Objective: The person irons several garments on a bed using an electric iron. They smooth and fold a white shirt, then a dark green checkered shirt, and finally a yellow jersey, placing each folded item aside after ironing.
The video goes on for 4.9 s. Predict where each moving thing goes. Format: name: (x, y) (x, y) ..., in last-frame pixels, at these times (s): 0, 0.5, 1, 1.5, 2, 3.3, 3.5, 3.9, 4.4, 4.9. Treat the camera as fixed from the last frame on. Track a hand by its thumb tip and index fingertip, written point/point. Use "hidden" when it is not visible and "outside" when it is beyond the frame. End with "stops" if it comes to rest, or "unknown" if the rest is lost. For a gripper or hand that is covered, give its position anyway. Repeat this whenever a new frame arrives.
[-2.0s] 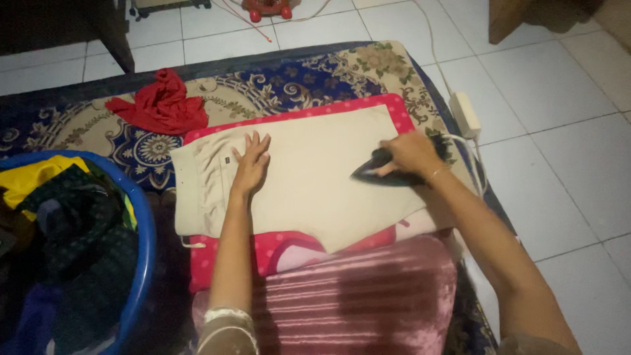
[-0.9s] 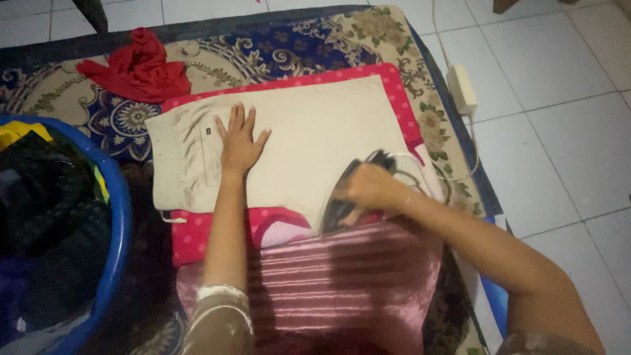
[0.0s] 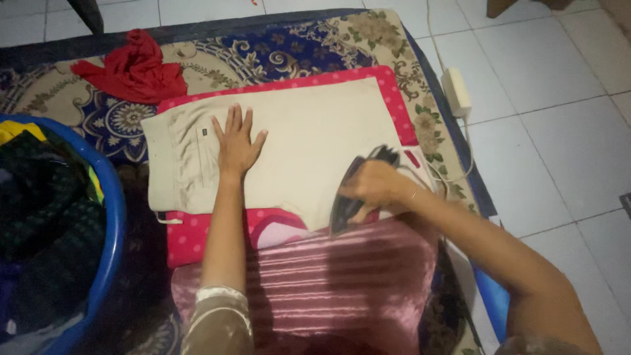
black electric iron: (359, 189) (351, 192) (342, 186) (353, 171) (380, 159) (284, 138) (362, 116) (395, 157) (379, 105) (476, 143)
cream drawstring shorts: (284, 151) (281, 149) (280, 153) (285, 149) (285, 154) (275, 167) (277, 163) (268, 159) (267, 155) (277, 154)
left hand: (266, 131)/(248, 107) (268, 132)/(250, 108) (267, 134)/(249, 109) (269, 133)/(250, 109) (268, 130)/(253, 110) (172, 126)/(167, 110) (190, 120)/(177, 106) (356, 138)/(340, 113) (361, 138)/(339, 114) (444, 176)/(449, 149)
right hand: (358, 223)/(350, 191) (347, 206)/(343, 193) (340, 222)/(327, 190) (339, 194)/(335, 169) (352, 171)/(370, 145) (247, 128)/(271, 115) (327, 95)/(352, 88) (368, 134)/(398, 128) (351, 81)/(377, 74) (513, 128)/(503, 131)

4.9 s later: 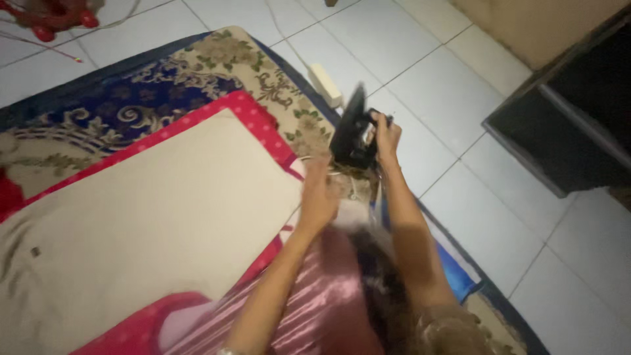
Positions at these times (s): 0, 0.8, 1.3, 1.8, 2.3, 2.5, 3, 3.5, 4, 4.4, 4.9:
black electric iron: (357, 133) (398, 143) (408, 152) stops
cream drawstring shorts: (148, 232) (148, 232) (148, 232) (176, 223) (156, 213) (154, 212) (186, 218) (211, 251) (127, 263) (137, 267) (133, 282)
left hand: (333, 182)/(326, 156) (368, 190)/(370, 174) (229, 263)/(230, 252) (106, 333)/(101, 324) (83, 320)/(65, 316) (99, 307)/(90, 292) (203, 277)/(188, 249) (208, 321)/(196, 295) (191, 309)/(198, 307) (153, 347)/(157, 330) outside
right hand: (376, 113)/(370, 118) (405, 146)/(403, 145) (321, 205)/(313, 193) (300, 211)/(287, 202) (267, 172)/(274, 160) (262, 171)/(272, 153) (314, 201)/(305, 186) (336, 253)/(325, 223) (57, 277)/(60, 194) (157, 226)/(169, 236) (161, 256)/(181, 250)

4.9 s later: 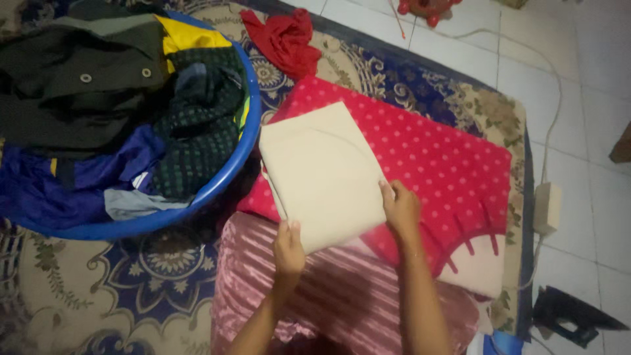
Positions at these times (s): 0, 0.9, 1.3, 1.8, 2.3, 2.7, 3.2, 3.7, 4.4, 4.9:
cream drawstring shorts: (323, 176) (347, 172) (395, 173) (390, 167) (388, 161) (394, 225) outside outside outside outside
left hand: (295, 221)/(297, 215) (305, 159)/(301, 151) (360, 148)/(350, 138) (399, 131)/(392, 109) (339, 177)/(328, 174) (345, 226)/(356, 208) outside/(561, 351) outside (528, 317)/(543, 312) (523, 272)/(533, 258)
right hand: (382, 182)/(388, 190) (401, 184)/(401, 175) (447, 208)/(456, 201) (406, 143)/(426, 126) (430, 194)/(441, 197) (445, 260)/(439, 244) outside outside outside outside/(623, 354)

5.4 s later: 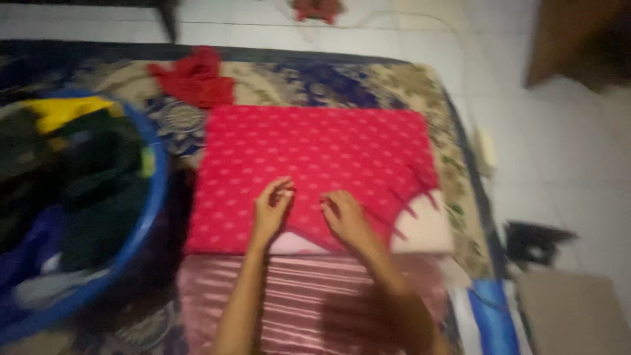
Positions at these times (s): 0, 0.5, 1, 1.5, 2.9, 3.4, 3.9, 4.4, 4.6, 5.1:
dark green checkered shirt: (99, 187) (99, 187) (147, 171) (186, 186) (281, 195) (285, 204) (288, 232) (290, 229) (297, 231) (291, 239)
dark grey buttoned garment: (22, 177) (22, 177) (7, 156) (89, 189) (14, 236) stops
left hand: (290, 190)/(290, 177) (140, 212)/(103, 193) (46, 178)/outside (220, 180)/(207, 154) (278, 227)/(266, 206) (250, 214)/(246, 212) (214, 211)/(199, 202) (209, 201)/(191, 188) (274, 223)/(255, 206) (243, 227)/(227, 210)
right hand: (323, 203)/(322, 195) (169, 195)/(159, 187) (179, 197)/(167, 189) (202, 166)/(205, 158) (358, 167)/(357, 156) (341, 208)/(354, 180) (403, 216)/(397, 213) (403, 211)/(405, 195) (386, 206)/(388, 190) (386, 224)/(389, 206)

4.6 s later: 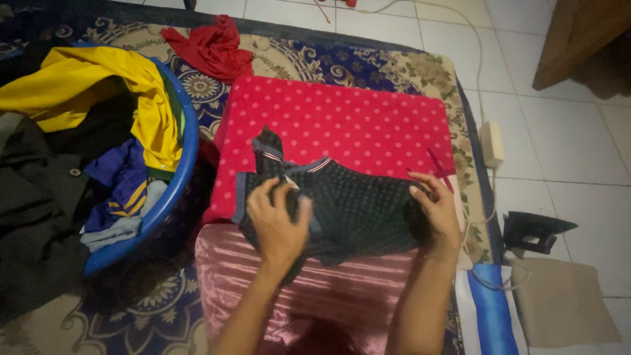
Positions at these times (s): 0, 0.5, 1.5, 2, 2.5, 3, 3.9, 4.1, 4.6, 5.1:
dark green checkered shirt: (330, 212) (325, 219) (311, 216) (295, 226) (275, 230) (300, 225) (302, 219) (308, 219) (309, 230) (323, 216)
left hand: (306, 204)/(288, 187) (272, 207)/(257, 190) (284, 196)/(291, 188) (289, 226)/(276, 178) (227, 219)/(246, 221) (236, 219)/(242, 213) (248, 168)/(256, 168) (250, 215)/(246, 201) (270, 159)/(263, 169) (336, 199)/(334, 192)
right hand: (409, 191)/(411, 175) (409, 208)/(413, 191) (356, 202)/(362, 195) (286, 308)/(260, 284) (295, 219)/(311, 190) (379, 197)/(381, 183) (360, 190)/(356, 175) (455, 204)/(464, 178) (287, 195)/(283, 187) (330, 182)/(325, 186)

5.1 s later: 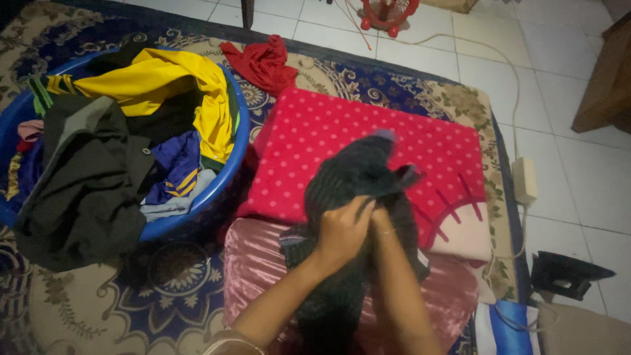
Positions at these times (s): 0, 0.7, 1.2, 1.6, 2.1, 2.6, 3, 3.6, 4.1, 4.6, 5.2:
dark green checkered shirt: (350, 222) (334, 224) (331, 239) (329, 242) (333, 235) (334, 236) (332, 235) (327, 240) (324, 249) (331, 231) (372, 191)
left hand: (369, 203)/(367, 197) (275, 159)/(276, 167) (290, 161)/(284, 153) (299, 207)/(303, 188) (284, 205)/(275, 186) (297, 198)/(290, 175) (280, 201)/(275, 195) (275, 193)/(268, 190) (272, 203)/(269, 188) (279, 225)/(262, 180) (251, 102)/(243, 84)
right hand: (356, 192)/(351, 195) (398, 185)/(409, 163) (432, 201)/(435, 183) (398, 239)/(399, 233) (412, 184)/(413, 166) (367, 196)/(365, 191) (291, 193)/(300, 179) (292, 193)/(290, 183) (334, 207)/(328, 196) (402, 210)/(413, 199) (513, 125)/(518, 111)

